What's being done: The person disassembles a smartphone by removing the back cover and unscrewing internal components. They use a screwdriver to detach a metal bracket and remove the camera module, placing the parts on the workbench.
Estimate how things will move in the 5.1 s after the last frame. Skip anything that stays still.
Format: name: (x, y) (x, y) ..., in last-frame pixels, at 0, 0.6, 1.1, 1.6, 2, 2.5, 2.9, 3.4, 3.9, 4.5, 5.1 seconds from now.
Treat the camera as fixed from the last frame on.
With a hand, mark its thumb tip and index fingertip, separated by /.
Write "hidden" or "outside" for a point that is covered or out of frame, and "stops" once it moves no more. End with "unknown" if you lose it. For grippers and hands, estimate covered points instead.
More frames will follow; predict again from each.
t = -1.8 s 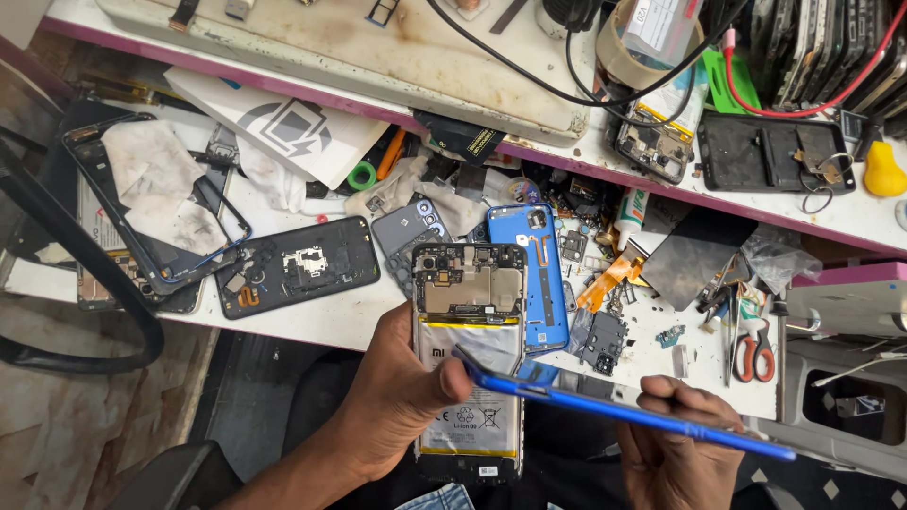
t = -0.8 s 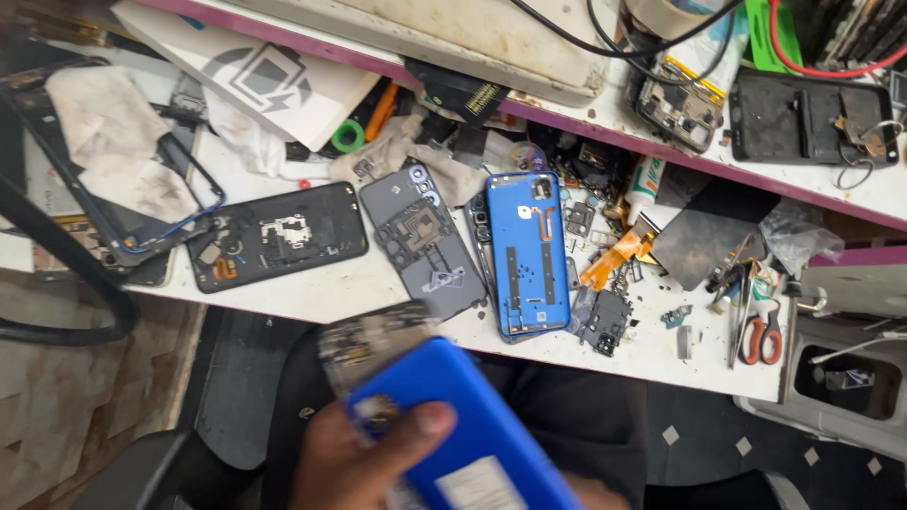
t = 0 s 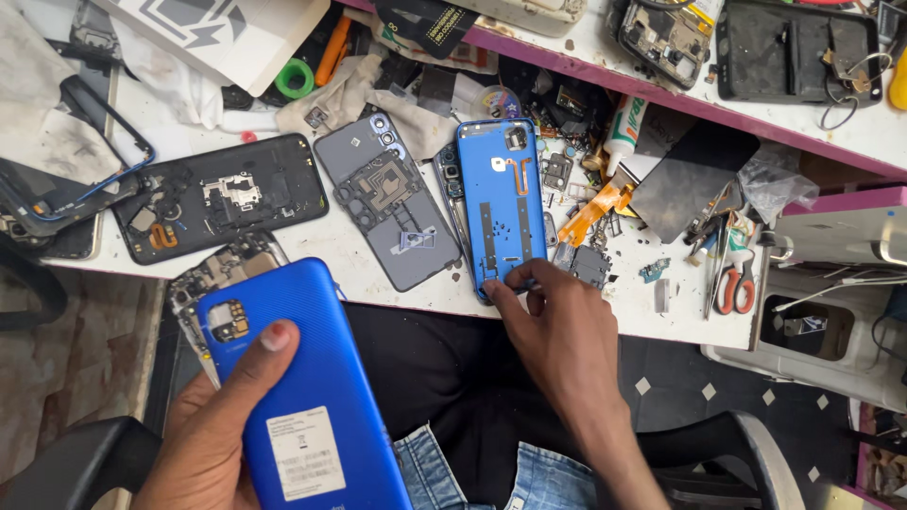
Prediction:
opened smartphone with exposed battery: (234, 305) (244, 285) (255, 278) (267, 283) (263, 280) (265, 282) (252, 282) (268, 282) (260, 283) (256, 281) (278, 282)
blue back cover with white label: (302, 404) (312, 408) (320, 406) (323, 412) (320, 408) (314, 413) (303, 410) (326, 412) (325, 415) (322, 414) (311, 436)
precision screwdriver with red cap: hidden (546, 284) (586, 275) (614, 310) (666, 278) (573, 295) (723, 294) hidden hidden (468, 211) (582, 342)
dark SIM tray: hidden hidden (528, 254) (539, 293) (581, 255) (511, 277) stops
dark SIM tray with blue edge: (418, 237) (418, 237) (418, 237) (418, 237) (418, 237) (418, 237) (418, 237) (418, 237) (414, 229) (410, 219) (497, 335)
left hand: (285, 337)/(295, 325) (299, 347)/(306, 338) (307, 348)/(316, 342) (316, 353)/(322, 347) (309, 350)/(319, 344) (308, 351)/(312, 334) (295, 353)/(307, 347) (317, 352)/(325, 338) (309, 351)/(315, 346) (315, 346)/(321, 334) (284, 375)/(325, 344)
right hand: (497, 289)/(516, 291) (505, 269)/(513, 285) (538, 270)/(542, 250) (544, 292)/(575, 266) (601, 257)/(609, 244) (537, 285)/(539, 273) (681, 262)/(679, 260) (490, 288)/(490, 273) (392, 230)/(412, 219) (406, 210)/(418, 211) (504, 341)/(525, 327)

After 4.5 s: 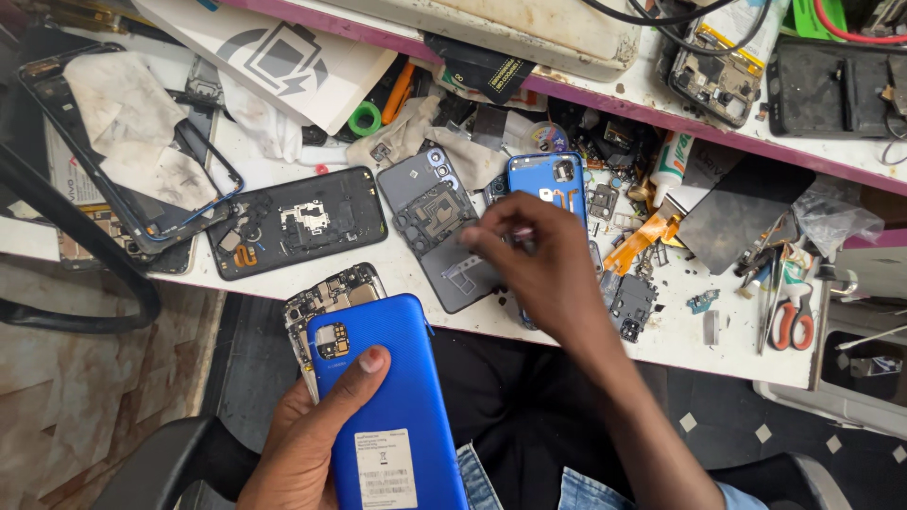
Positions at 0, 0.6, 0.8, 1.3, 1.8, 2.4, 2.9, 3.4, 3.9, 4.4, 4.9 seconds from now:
opened smartphone with exposed battery: (333, 295) (355, 296) (355, 294) (375, 296) (403, 325) (387, 334) (386, 326) (375, 331) (366, 326) (374, 330) (385, 340)
blue back cover with white label: (385, 418) (379, 435) (378, 434) (406, 447) (427, 477) (427, 489) (428, 477) (425, 480) (413, 475) (420, 480) (428, 492)
precision screwdriver with red cap: (522, 235) (633, 361) (641, 396) (680, 444) (667, 443) (673, 451) (656, 417) (665, 416) (667, 431) (670, 446) (673, 463)
dark SIM tray with blue edge: (463, 242) (546, 354) (558, 390) (552, 413) (502, 409) (499, 411) (522, 387) (531, 390) (618, 455) (553, 413) (526, 401)
left hand: (381, 355)/(385, 345) (360, 378)/(390, 353) (360, 375)/(383, 350) (391, 383)/(406, 360) (420, 422)/(412, 377) (431, 428)/(431, 387) (437, 423)/(433, 374) (443, 425)/(436, 382) (429, 424)/(420, 369) (438, 426)/(428, 372) (446, 440)/(434, 373)
right hand: (465, 234)/(475, 235) (557, 357)/(577, 344) (563, 382)/(616, 350) (568, 433)/(610, 418) (555, 409)/(586, 406) (567, 422)/(583, 413) (556, 422)/(576, 383) (570, 420)/(590, 385) (686, 500)/(687, 475) (615, 437)/(637, 423) (562, 435)/(588, 401)

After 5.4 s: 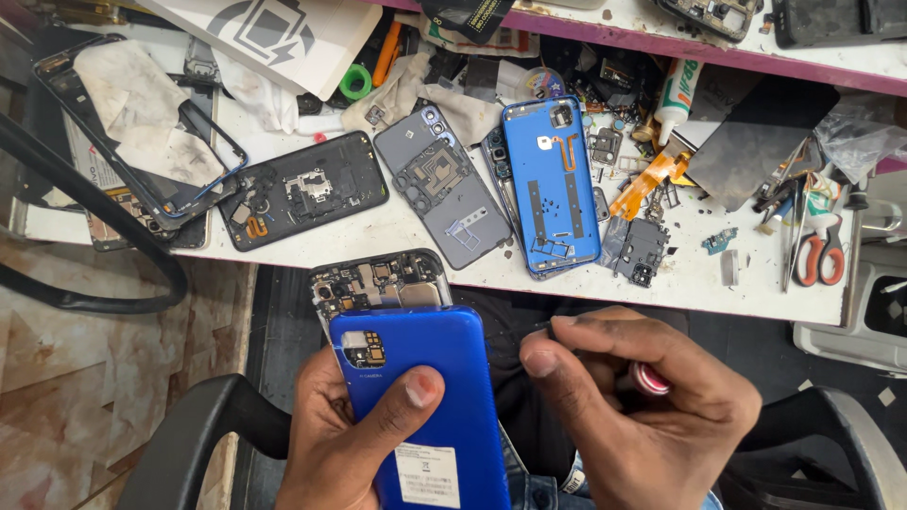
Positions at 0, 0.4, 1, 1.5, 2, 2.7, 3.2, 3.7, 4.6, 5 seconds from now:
opened smartphone with exposed battery: (380, 286) (379, 287) (395, 303) (389, 289) (435, 366) (431, 382) (441, 373) (430, 342) (438, 335) (393, 304)
blue back cover with white label: (421, 428) (425, 432) (432, 439) (417, 437) (419, 431) (409, 434) (420, 432) (416, 436) (431, 445) (437, 443)
precision screwdriver with red cap: (646, 380) (642, 389) (633, 373) (645, 398) hidden hidden hidden hidden (666, 458) (670, 428)
dark SIM tray with blue edge: (527, 333) (530, 335) (525, 322) (513, 350) (476, 428) (497, 426) (482, 420) (478, 411) (514, 383) (518, 365)
left hand: (427, 375)/(431, 336) (438, 380)/(444, 344) (443, 396)/(448, 358) (404, 377)/(423, 334) (373, 393)/(431, 359) (363, 387)/(423, 374) (373, 386)/(424, 357) (388, 399)/(402, 346) (421, 394)/(424, 369) (422, 367)/(431, 360)
right hand: (540, 346)/(566, 329) (542, 343)/(569, 343) (534, 341)/(559, 329) (533, 356)/(569, 349) (509, 484)/(526, 428) (574, 420)/(573, 428) (522, 454)/(522, 435) (509, 475)/(518, 441) (525, 393)/(560, 397) (540, 378)/(563, 372)

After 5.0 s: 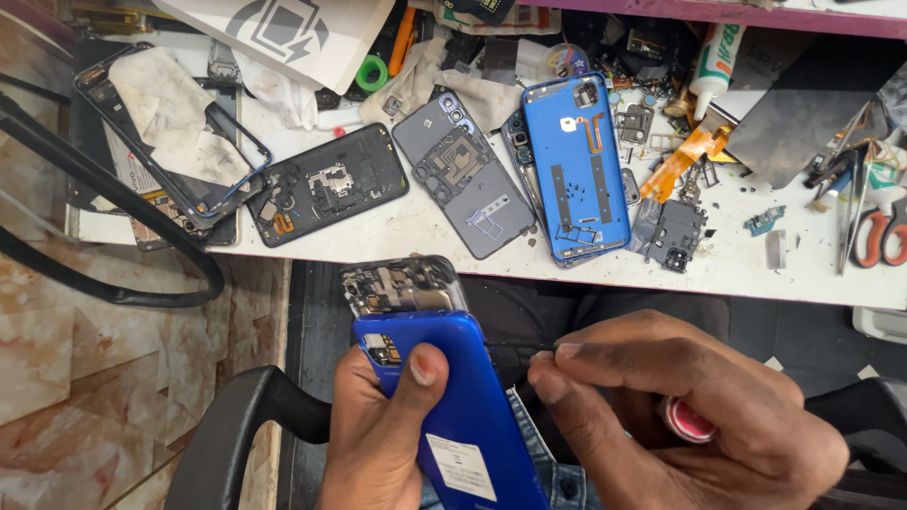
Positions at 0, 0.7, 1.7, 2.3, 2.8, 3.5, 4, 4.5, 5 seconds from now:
opened smartphone with exposed battery: (404, 290) (545, 250) (537, 247) (540, 242) (425, 169) (535, 241) (548, 260) (560, 269) (583, 292)
blue back cover with white label: (449, 428) (536, 405) (527, 373) (537, 378) (448, 308) (528, 379) (539, 389) (544, 401) (553, 417)
precision screwdriver with red cap: (687, 419) (813, 387) (743, 348) (770, 365) (813, 288) (730, 331) (725, 362) (726, 357) (736, 370)
dark SIM tray with blue edge: (524, 351) (648, 359) (613, 329) (631, 330) (687, 272) (613, 323) (620, 334) (629, 363) (639, 395)
left hand: (430, 353)/(446, 346) (595, 351)/(573, 317) (582, 323)/(563, 307) (573, 317)/(561, 309) (466, 226)/(464, 226) (553, 300)/(555, 309) (584, 330)/(565, 323) (592, 338)/(577, 334) (605, 364)/(595, 364)
right hand: (549, 365)/(572, 359) (674, 378)/(705, 364) (635, 347)/(635, 339) (659, 351)/(668, 344) (718, 288)/(717, 275) (643, 331)/(632, 310) (636, 344)/(627, 330) (628, 355)/(622, 343) (663, 420)/(634, 385)

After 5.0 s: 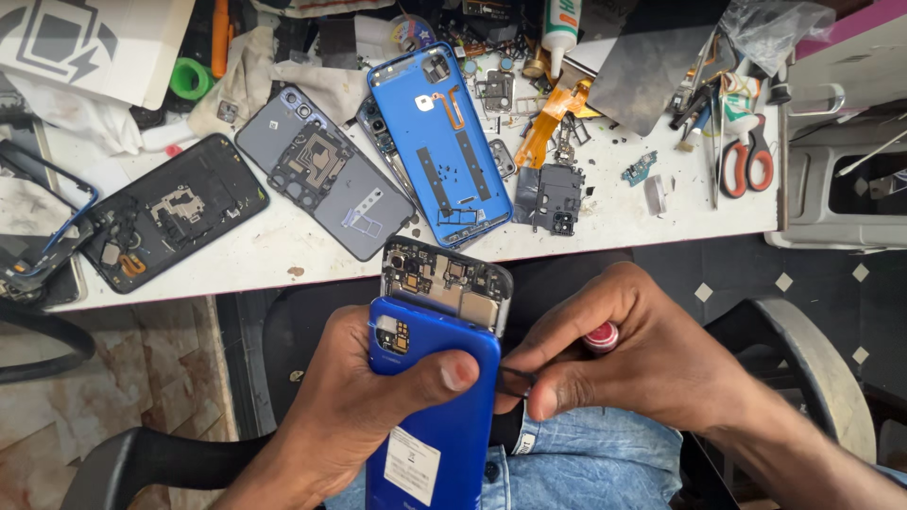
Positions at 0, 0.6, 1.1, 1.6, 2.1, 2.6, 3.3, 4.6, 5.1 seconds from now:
opened smartphone with exposed battery: (446, 283) (438, 282) (448, 274) (478, 322) (466, 316) (422, 265) (422, 264) (292, 184) (340, 204)
blue back cover with white label: (428, 425) (423, 415) (420, 415) (381, 466) (371, 464) (385, 440) (377, 443) (312, 352) (351, 354)
precision screwdriver with red cap: (601, 337) (602, 337) (593, 330) (573, 368) (567, 363) (603, 371) (620, 367) (706, 212) (597, 310)
dark SIM tray with blue edge: (514, 381) (512, 368) (512, 363) (501, 436) (489, 389) (477, 339) (488, 340) (637, 191) (590, 126)
left hand: (467, 361)/(476, 354) (465, 356)/(474, 347) (468, 348)/(481, 346) (494, 466)/(485, 424) (483, 445)/(498, 388) (464, 364)/(476, 337) (473, 373)/(477, 332) (366, 291)/(342, 255) (385, 281)/(377, 258)
right hand: (538, 403)/(510, 371) (536, 393)/(521, 363) (531, 405)/(489, 310) (541, 484)/(460, 351) (531, 463)/(464, 341) (507, 351)/(512, 310) (515, 354)/(514, 314) (637, 214)/(674, 262) (644, 143)/(645, 181)

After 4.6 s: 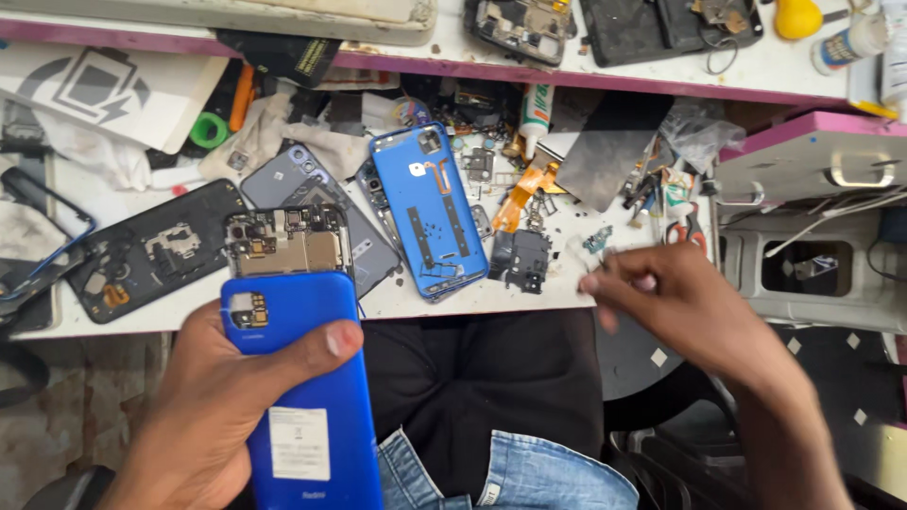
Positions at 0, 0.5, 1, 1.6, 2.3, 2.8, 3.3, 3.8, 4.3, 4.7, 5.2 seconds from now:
opened smartphone with exposed battery: (289, 245) (330, 265) (308, 277) (299, 322) (333, 338) (339, 339) (331, 324) (355, 357) (359, 359) (377, 372) (377, 378)
blue back cover with white label: (302, 404) (336, 406) (365, 411) (617, 200) (599, 142) (577, 138) stops
precision screwdriver with red cap: (645, 283) (559, 367) (468, 457) (565, 308) (655, 172) (572, 245) (597, 207) (556, 224) (519, 231) (478, 247) (506, 214)
dark SIM tray with blue edge: (590, 265) (550, 209) (550, 209) (550, 209) (550, 209) (550, 209) (550, 209) hidden hidden hidden hidden
left hand: (351, 346)/(327, 311) (369, 337)/(359, 315) (341, 322)/(345, 296) (250, 265)/(273, 244) (295, 276)/(326, 268) (339, 306)/(360, 286) (335, 295)/(355, 255) (336, 279)/(389, 278) (311, 255)/(388, 284) (297, 263)/(405, 286) (295, 264)/(412, 297)
right hand: (590, 283)/(622, 326) (593, 224)/(596, 255) (422, 500)/(418, 503) (622, 257)/(632, 274) (608, 158)/(650, 159) (586, 194)/(576, 203) (607, 146)/(595, 113) (528, 241)/(544, 233) (498, 275)/(508, 227) (465, 257)/(462, 244) (481, 217)/(485, 201)

